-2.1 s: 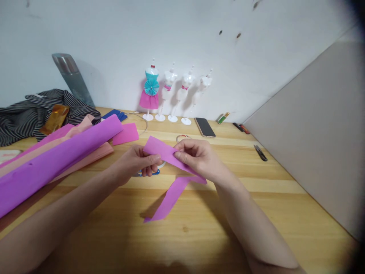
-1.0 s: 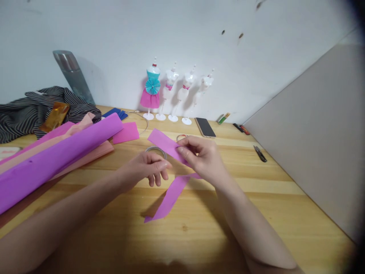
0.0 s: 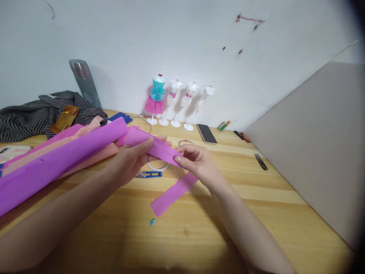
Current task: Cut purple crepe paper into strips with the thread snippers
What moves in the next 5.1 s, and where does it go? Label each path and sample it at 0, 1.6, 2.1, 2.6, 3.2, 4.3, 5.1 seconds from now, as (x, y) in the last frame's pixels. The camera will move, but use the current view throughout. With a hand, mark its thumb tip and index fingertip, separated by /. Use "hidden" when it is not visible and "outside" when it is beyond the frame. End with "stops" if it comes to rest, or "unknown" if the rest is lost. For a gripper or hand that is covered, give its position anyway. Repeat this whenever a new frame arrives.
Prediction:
purple crepe paper strip: (170, 156) (170, 176) (174, 174) (172, 167) stops
blue thread snippers: (148, 174) hidden (189, 155) (180, 154) stops
left hand: (157, 139)/(164, 139) (166, 159)/(165, 162) (167, 156)/(169, 157) (167, 153)/(169, 151) (167, 152)/(172, 145) (165, 150)/(173, 146) (165, 150)/(174, 149)

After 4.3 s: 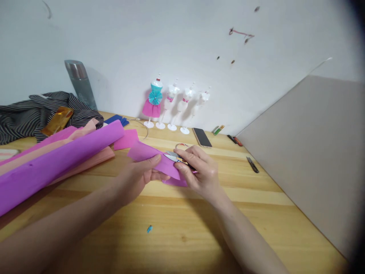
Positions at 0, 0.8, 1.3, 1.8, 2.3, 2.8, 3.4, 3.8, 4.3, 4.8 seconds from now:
blue thread snippers: (180, 159) (179, 160) (179, 160) (179, 160) (185, 150) (187, 152) (179, 160) stops
left hand: (164, 154)/(172, 151) (164, 155)/(172, 154) (165, 156)/(173, 151) (165, 156)/(171, 153) (164, 156)/(169, 158) (159, 150)/(164, 152) (159, 150)/(169, 149) stops
right hand: (178, 162)/(172, 151) (177, 163)/(171, 152) (177, 163)/(172, 153) (178, 162)/(172, 153) (181, 154)/(179, 155) (182, 155)/(180, 153) (177, 162)/(172, 151) stops

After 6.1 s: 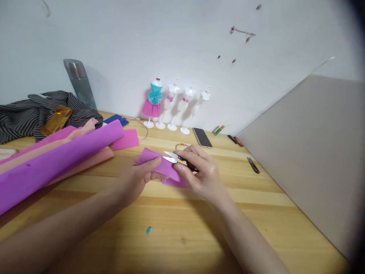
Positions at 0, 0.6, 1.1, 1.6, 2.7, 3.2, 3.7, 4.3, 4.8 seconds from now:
right hand: (176, 164)/(171, 154) (175, 165)/(169, 155) (175, 164)/(169, 155) (174, 161)/(176, 161) (172, 167)/(172, 164) (174, 165)/(174, 162) (178, 165)/(178, 167) (174, 168)/(172, 162) (174, 168)/(171, 159)

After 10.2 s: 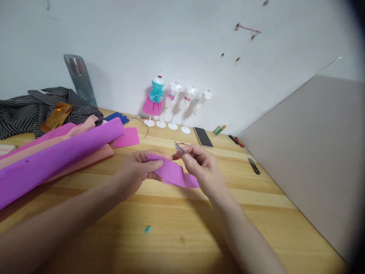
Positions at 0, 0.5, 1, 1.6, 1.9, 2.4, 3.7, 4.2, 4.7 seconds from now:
blue thread snippers: (182, 151) (181, 157) (180, 159) (179, 159) (178, 161) (178, 160) (179, 161) (178, 162) (176, 163)
left hand: (167, 162)/(172, 160) (165, 155)/(168, 159) (164, 153)/(170, 158) (167, 160)/(172, 160) (167, 161)/(172, 160) (168, 162)/(173, 163) (168, 163)/(173, 163) (169, 164)/(175, 165) (171, 168)/(174, 172)
right hand: (180, 154)/(178, 158) (172, 159)/(174, 160) (174, 163)/(171, 156) (173, 163)/(170, 155) (171, 164)/(168, 156) (171, 165)/(168, 156) (172, 164)/(168, 158) (171, 166)/(167, 157) (170, 167)/(166, 160)

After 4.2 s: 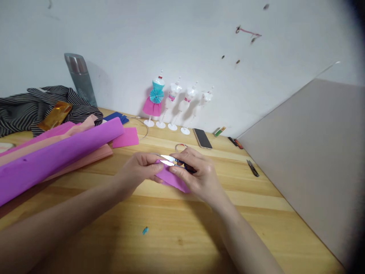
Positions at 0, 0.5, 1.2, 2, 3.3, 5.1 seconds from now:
blue thread snippers: (177, 163) (175, 164) (179, 162) (192, 151) (138, 208) (138, 208)
left hand: (168, 165)/(174, 166) (170, 169)/(173, 173) (170, 171)/(173, 173) (160, 154)/(163, 155) unknown
right hand: (170, 167)/(166, 158) (169, 168)/(165, 161) (173, 164)/(169, 161) (188, 154)/(186, 151) (170, 165)/(160, 165) (162, 171)/(152, 169)

